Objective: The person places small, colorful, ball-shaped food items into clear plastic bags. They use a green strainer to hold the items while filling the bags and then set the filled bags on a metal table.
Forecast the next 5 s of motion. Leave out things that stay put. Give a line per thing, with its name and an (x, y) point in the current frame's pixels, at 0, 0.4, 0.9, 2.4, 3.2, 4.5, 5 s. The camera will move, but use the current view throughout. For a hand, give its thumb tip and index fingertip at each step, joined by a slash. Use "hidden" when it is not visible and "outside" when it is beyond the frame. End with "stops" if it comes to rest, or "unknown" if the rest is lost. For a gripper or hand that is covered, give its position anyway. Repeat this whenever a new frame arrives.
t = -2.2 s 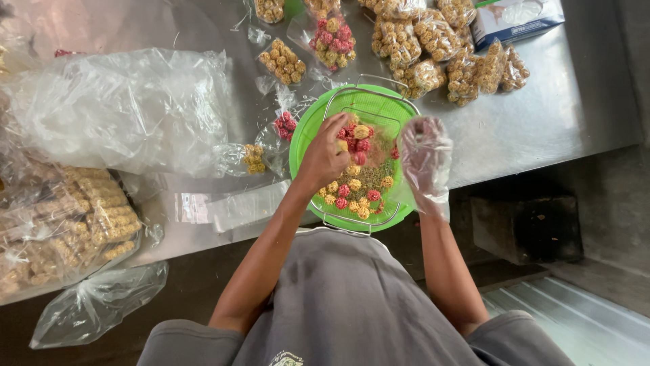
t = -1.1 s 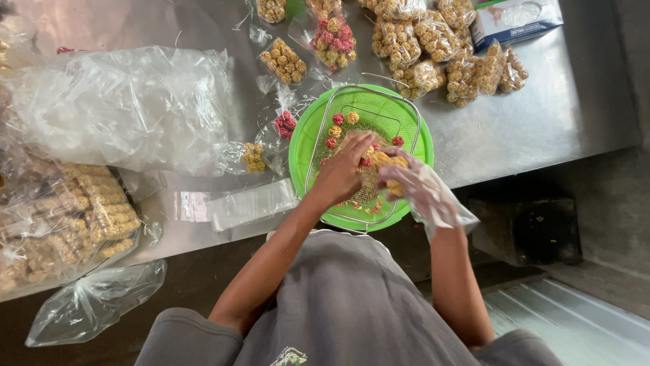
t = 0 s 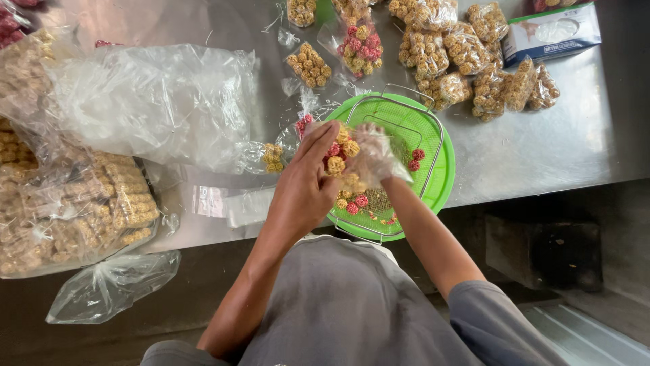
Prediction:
clear bag of mixed red and yellow balls: (342, 155) (378, 155) (383, 161) (370, 154) (380, 148) stops
left hand: (335, 177)/(337, 123) (358, 166)/(365, 121) (374, 182)/(378, 135) (359, 178)/(362, 131) (363, 161)/(367, 119) (358, 161)/(367, 123) (360, 162)/(371, 125)
right hand: (349, 150)/(354, 133) (344, 215)/(345, 182) (408, 187)/(403, 174) (389, 184)/(391, 163) (362, 212)/(364, 203) (329, 201)/(329, 200) (376, 150)/(383, 131)

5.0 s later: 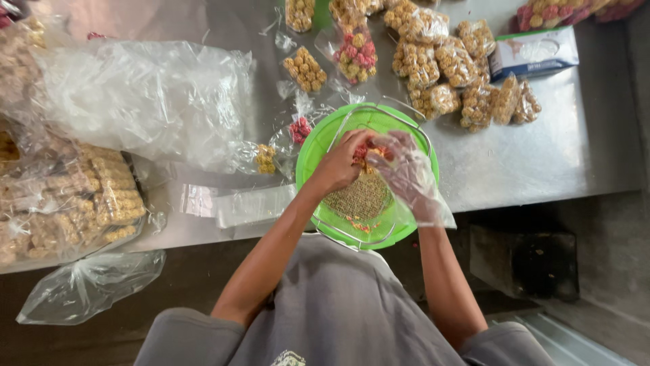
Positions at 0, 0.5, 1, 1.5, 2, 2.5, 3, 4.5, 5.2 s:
clear bag of mixed red and yellow balls: (370, 156) (388, 118) (405, 76) (398, 99) stops
small opened packet of yellow balls: (261, 159) (261, 159) (261, 159) (245, 160) (253, 165) (350, 155) (366, 183) (310, 177) hidden
small opened packet of red balls: (299, 130) (299, 130) (299, 130) (284, 130) (265, 138) (336, 147) (353, 167) hidden hidden
large translucent bag of empty wrappers: (149, 103) (149, 103) (149, 103) (149, 103) (149, 103) (149, 103) (149, 103) (149, 103) (178, 113)
left hand: (355, 168)/(367, 132) (336, 139)/(332, 116) (258, 185)/(250, 185) (249, 166)/(251, 168) (258, 175)/(259, 167) (342, 145)/(347, 144) (356, 175)/(354, 173) (295, 187)/(292, 173) (144, 134)/(144, 130)
right hand: (371, 157)/(379, 139) (427, 89)/(424, 95) (411, 50)/(420, 63) (282, 118)/(286, 109) (272, 134)/(273, 121) (380, 132)/(364, 138) (380, 176)/(375, 183) (319, 165)/(318, 161) (240, 157)/(240, 153)

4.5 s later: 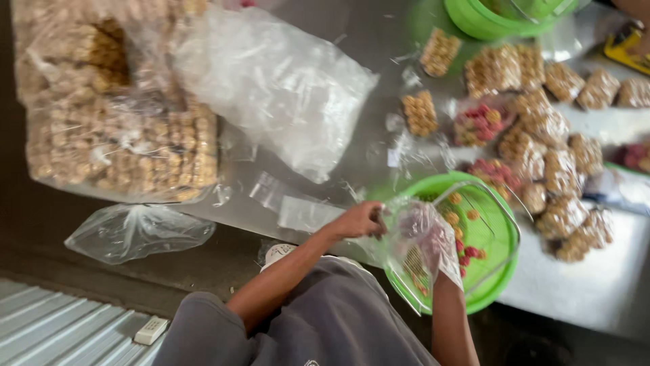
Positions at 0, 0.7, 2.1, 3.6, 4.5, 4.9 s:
small packet of red balls: outside outside outside (460, 273) (500, 268) (499, 286)
small packet of yellow balls: (419, 113) (419, 113) (429, 180) (463, 280) (491, 286) (495, 289)
large translucent bag of empty wrappers: (279, 89) (296, 99) stops
left hand: (385, 225)/(384, 208) (247, 92)/(248, 88) (253, 16)/(232, 5) (479, 249)/(476, 246) (513, 253)/(496, 252) (503, 304)/(509, 270)
right hand: (414, 214)/(412, 209) (339, 166)/(337, 161) (438, 175)/(424, 178) (482, 257)/(486, 249) (508, 274)/(512, 281) (514, 260)/(516, 270)

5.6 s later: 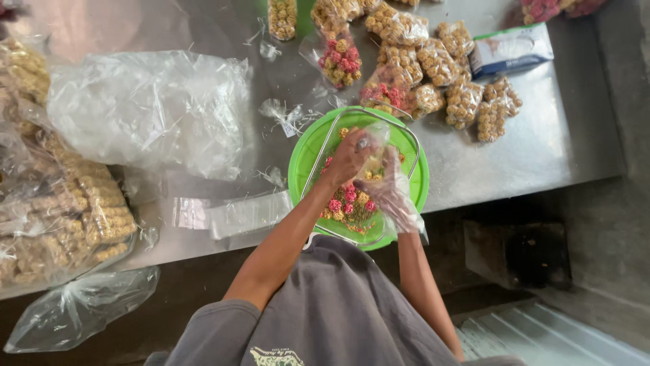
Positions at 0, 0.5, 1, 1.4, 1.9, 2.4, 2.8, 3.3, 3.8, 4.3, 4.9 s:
small packet of red balls: (368, 145) (333, 155) (36, 163) hidden hidden hidden hidden hidden hidden hidden hidden
small packet of yellow balls: (375, 153) (336, 152) (42, 163) hidden hidden hidden hidden hidden hidden hidden hidden
large translucent bag of empty wrappers: (150, 113) (150, 113) (150, 113) (163, 105) (181, 136) (87, 128) (111, 126) stops
clear plastic bag for mixed balls: hidden hidden hidden hidden hidden hidden hidden hidden (68, 171) (322, 164) (343, 173)
left hand: (377, 148)/(373, 145) (341, 162)/(334, 147) (61, 172)/(37, 163) (99, 123)/(104, 123) (137, 122)/(139, 115) (16, 143)/(4, 136) (211, 213)/(207, 228) (154, 210)/(148, 218) (127, 182)/(130, 180) (292, 181)/(286, 167) (321, 160)/(325, 162)
right hand: (353, 181)/(379, 143) (345, 169)/(348, 157) (177, 154)/(185, 129) (94, 124)/(101, 104) (21, 113)/(25, 114) (74, 115)/(76, 112) (176, 132)/(177, 131) (252, 174)/(250, 173) (282, 185)/(286, 170) (342, 178)/(334, 174) (369, 181)/(360, 174)

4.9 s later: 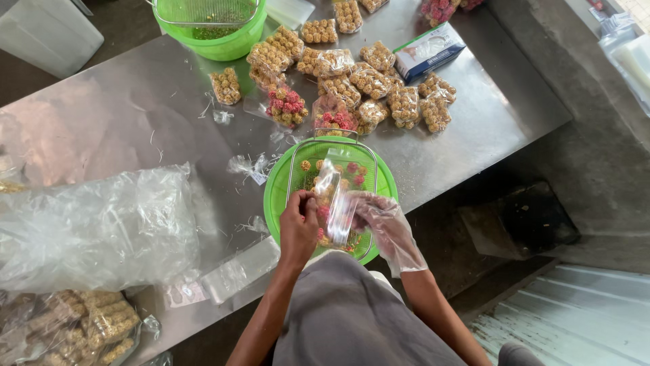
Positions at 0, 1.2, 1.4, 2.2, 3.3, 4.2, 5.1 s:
clear plastic bag for mixed balls: (334, 203) (312, 236) (312, 233) (319, 240) (324, 240) (306, 208) (338, 213)
left hand: (311, 199)/(315, 199) (300, 231)/(301, 226) (296, 228)/(289, 211) (310, 227)/(317, 212) (313, 227)/(313, 224) (319, 220)/(322, 215) (310, 237)/(322, 201)
right hand: (360, 201)/(350, 199) (340, 221)/(331, 218) (336, 223)/(328, 218) (329, 225)/(324, 218) (337, 219)/(334, 212) (324, 225)/(322, 221) (336, 215)/(336, 210)

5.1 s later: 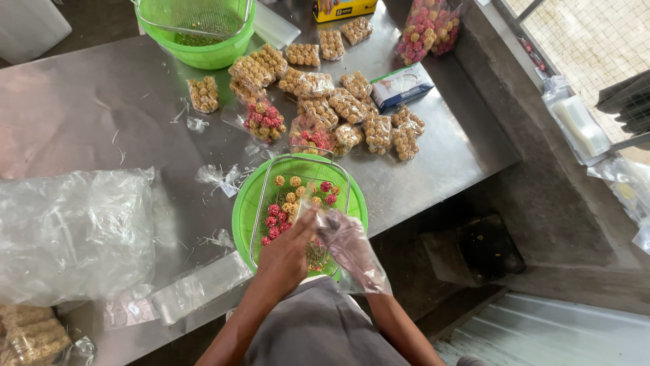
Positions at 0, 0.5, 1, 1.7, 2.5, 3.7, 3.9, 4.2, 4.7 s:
clear plastic bag for mixed balls: (323, 226) (331, 232) (315, 236) (270, 227) (272, 222) (262, 225) (263, 227) (251, 227) (252, 216)
left hand: (293, 248)/(308, 213) (310, 249)/(324, 213) (329, 296)/(351, 269) (243, 246)/(250, 211) (261, 241)/(258, 196) (249, 245)/(242, 203) (252, 243)/(246, 201) (229, 236)/(224, 201) (230, 239)/(220, 203)
right hand: (320, 227)/(320, 222) (306, 244)/(309, 236) (296, 245)/(298, 239) (281, 232)/(290, 203) (285, 219)/(278, 207) (298, 217)/(296, 208) (268, 211)/(263, 203) (263, 220)/(264, 216) (254, 259)/(246, 234)

